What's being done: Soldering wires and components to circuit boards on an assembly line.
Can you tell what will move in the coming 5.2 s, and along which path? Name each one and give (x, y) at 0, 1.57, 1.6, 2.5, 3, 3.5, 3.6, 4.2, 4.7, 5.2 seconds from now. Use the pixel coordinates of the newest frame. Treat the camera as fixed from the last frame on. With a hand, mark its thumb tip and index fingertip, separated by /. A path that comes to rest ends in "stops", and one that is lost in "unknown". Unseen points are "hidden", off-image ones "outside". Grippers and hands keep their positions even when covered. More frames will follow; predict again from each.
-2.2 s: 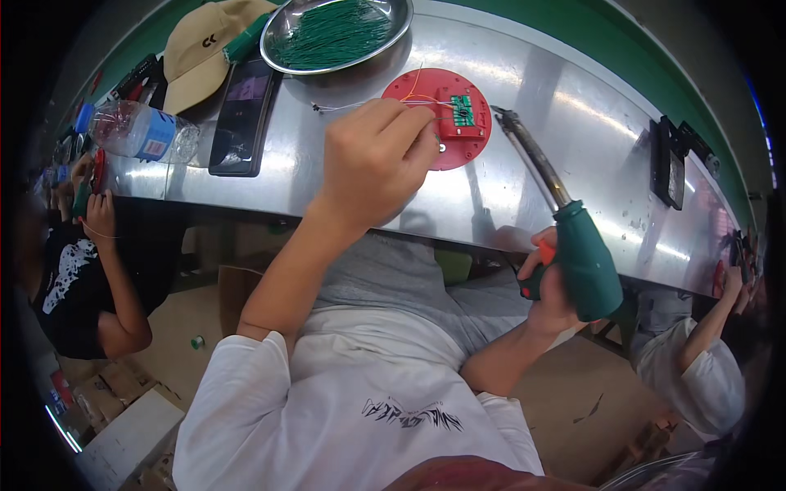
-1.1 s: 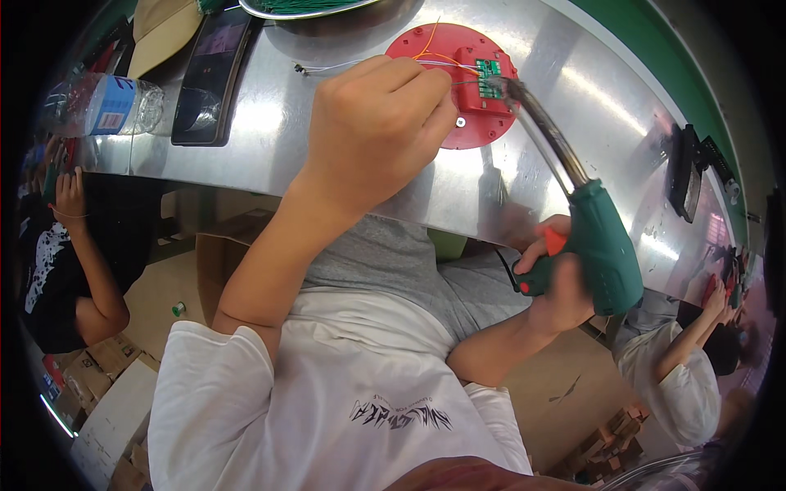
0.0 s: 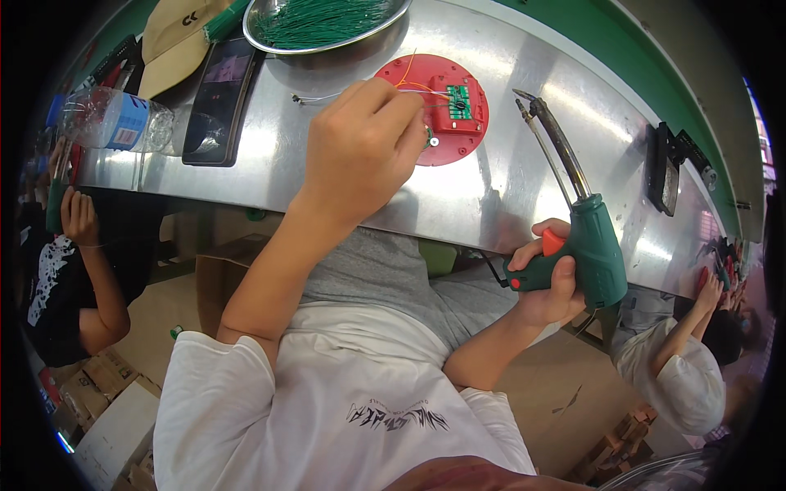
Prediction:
green soldering gun: (594, 248) (561, 241) (561, 242) (619, 265) (634, 293) (623, 289) (628, 296) (637, 296) (638, 294) (641, 281)
red disc with circuit board: (431, 109) (431, 109) (431, 109) (431, 109) (476, 108) outside stops
red disc with circuit board: hidden hidden hidden (586, 11) (586, 11) (586, 11) (605, 30) (579, 86) (555, 80) (555, 80)
left hand: (417, 116)/(412, 118) (428, 121)/(435, 110) (428, 121)/(435, 110) (425, 122)/(436, 109) (428, 118)/(457, 60) outside (595, 21)/(609, 11) (578, 63)/(594, 51) outside outside
right hand: (571, 258)/(571, 216) (525, 260)/(538, 223) (523, 259)/(536, 224) (602, 275)/(590, 232) (623, 291)/(611, 252) (615, 282)/(606, 250) (617, 288)/(609, 255) (631, 285)/(620, 256) (631, 281)/(621, 257) (633, 272)/(622, 249)

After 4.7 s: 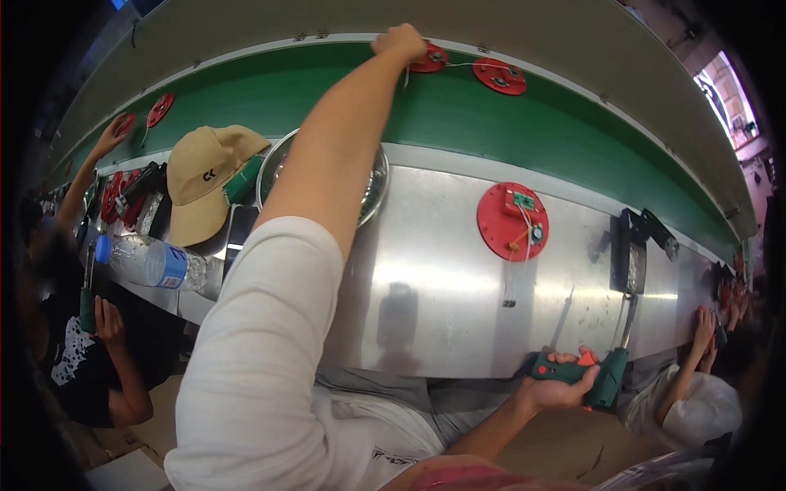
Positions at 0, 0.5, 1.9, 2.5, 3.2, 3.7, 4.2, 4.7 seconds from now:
green soldering gun: (608, 377) (611, 365) (611, 359) (536, 395) (526, 372) (528, 370) (530, 362) (557, 357)
red disc with circuit board: (425, 58) (453, 140) (382, 305) stops
left hand: (420, 46)/(410, 39) (477, 89)/(451, 76) (315, 162)/(314, 158) (368, 316)/(369, 308) (368, 323)/(374, 314) (367, 329)/(375, 314) (369, 325)/(375, 311) (365, 331)/(375, 316)
right hand: (600, 369)/(590, 351) (601, 361)/(590, 344) (602, 354)/(586, 334) (506, 405)/(511, 365) (497, 392)/(500, 358) (501, 392)/(500, 360) (504, 387)/(501, 357) (537, 379)/(519, 345)

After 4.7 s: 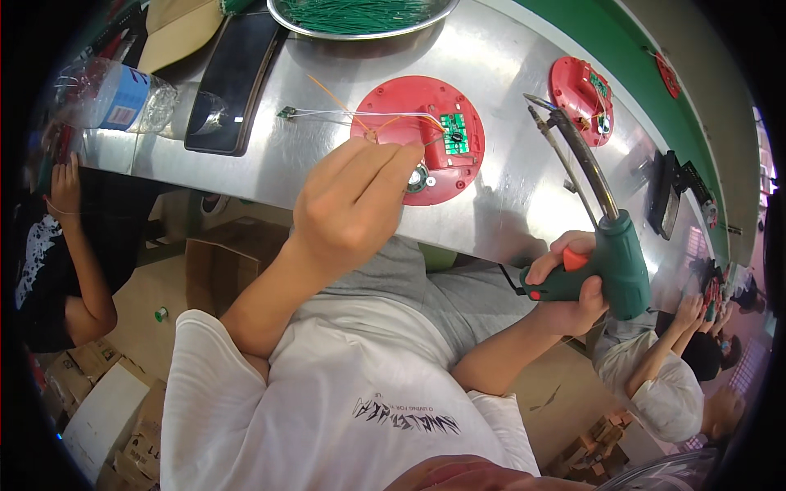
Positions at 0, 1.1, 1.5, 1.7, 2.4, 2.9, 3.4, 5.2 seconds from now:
green soldering gun: (620, 263) (611, 247) (572, 267) (562, 265) (570, 256) (632, 266) (639, 237) hidden
short green wire: (434, 140) (422, 130) (424, 126) (432, 121) (432, 119) (430, 121) (420, 123) hidden
left hand: (387, 175)/(411, 149) (334, 91)/(343, 75) (398, 135)/(399, 120) (409, 136)/(415, 124) (410, 131)/(418, 118) (408, 137)/(414, 129) (401, 134)/(403, 99) (541, 3)/(525, 2)
right hand: (597, 283)/(574, 237) (595, 263)/(579, 213) (536, 285)/(551, 233) (520, 279)/(537, 232) (532, 279)/(539, 232) (611, 281)/(598, 231) (630, 245)/(604, 213) unknown

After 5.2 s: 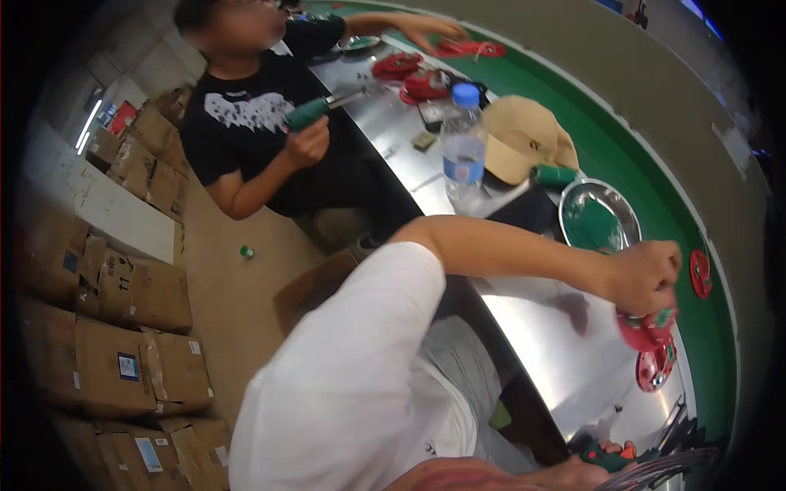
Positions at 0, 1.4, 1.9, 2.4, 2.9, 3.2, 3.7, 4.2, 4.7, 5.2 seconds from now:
green soldering gun: hidden (630, 459) (631, 457) (623, 450) (596, 447) (600, 445) (606, 445) (619, 478) (616, 455) (600, 451)
red disc with circuit board: (646, 323) (581, 339) stops
short green wire: hidden hidden (597, 199) (613, 305) (592, 343) (592, 344) (591, 344) (592, 344) (588, 339) (590, 337)
left hand: (664, 295)/(658, 290) (610, 216)/(613, 210) (595, 194)/(596, 187) (603, 306)/(609, 303) (578, 344)/(578, 344) (577, 345)/(574, 346) (577, 343)/(582, 341) (577, 347)/(575, 347) (571, 339)/(577, 336) (568, 327)/(588, 325)

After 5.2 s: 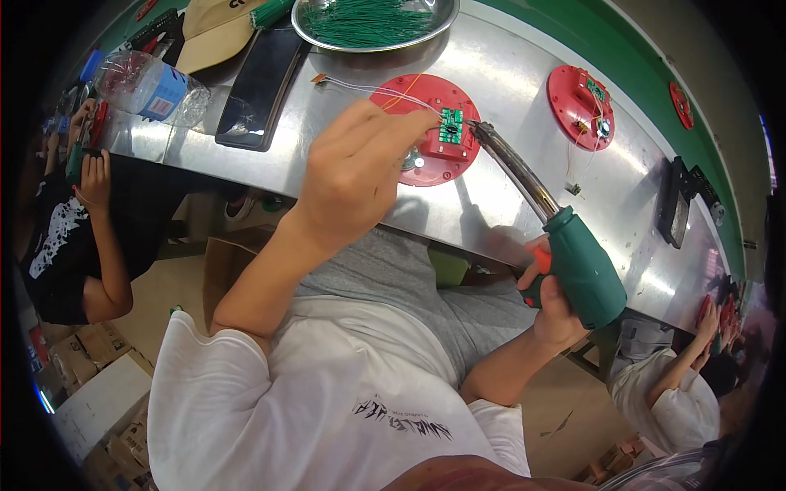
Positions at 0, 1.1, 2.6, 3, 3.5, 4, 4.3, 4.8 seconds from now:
green soldering gun: (583, 265) (605, 259) (610, 262) (619, 261) (628, 251) (635, 260) stops
red disc with circuit board: hidden hidden outside outside (476, 162) (476, 141) (481, 136) (474, 130)
left hand: (399, 134)/(423, 111) (416, 142)/(421, 134) outside outside (482, 132)/(478, 126) (485, 126)/(501, 106) (483, 121)/(490, 111) (416, 11)/outside
right hand: (545, 281)/(556, 232) (576, 273)/(581, 223) (597, 258)/(591, 232) (605, 255)/(600, 231) (616, 245)/(608, 227) (626, 248)/(607, 227) (626, 256)/(609, 232) (623, 264)/(608, 239)

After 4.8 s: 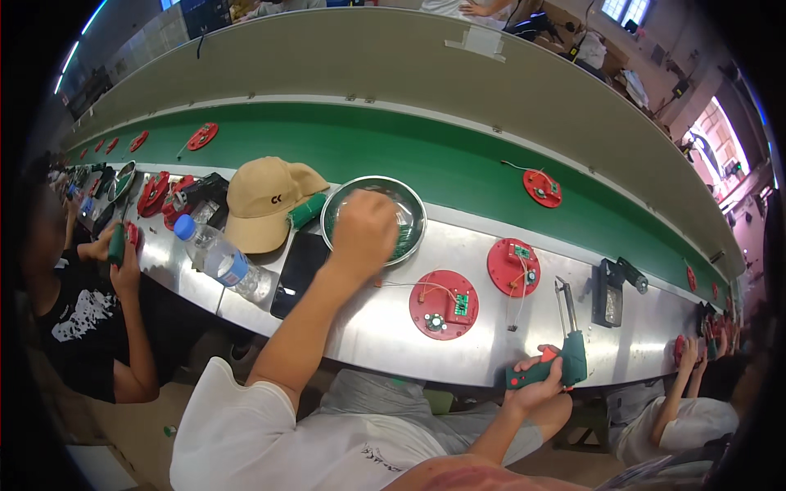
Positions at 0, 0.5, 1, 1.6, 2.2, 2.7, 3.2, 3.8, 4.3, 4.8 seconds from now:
green soldering gun: (574, 357) (573, 356) (571, 359) (564, 357) (521, 380) (522, 377) (543, 371) (533, 371) (521, 375) (523, 376)
short green wire: hidden hidden (379, 211) (461, 275) (447, 302) (451, 304) stops
left hand: (403, 228)/(401, 218) (367, 224)/(364, 223) (372, 210)/(373, 208) (441, 272)/(452, 270) (438, 303)/(435, 301) (438, 307)/(438, 304) stops
right hand: (565, 359)/(550, 348) (564, 358)/(548, 348) (562, 362)/(546, 351) (547, 364)/(539, 346) (500, 387)/(504, 370) (501, 389)/(506, 372) (524, 380)/(525, 359) (516, 382)/(519, 358) (502, 386)/(507, 363) (503, 387)/(507, 366)

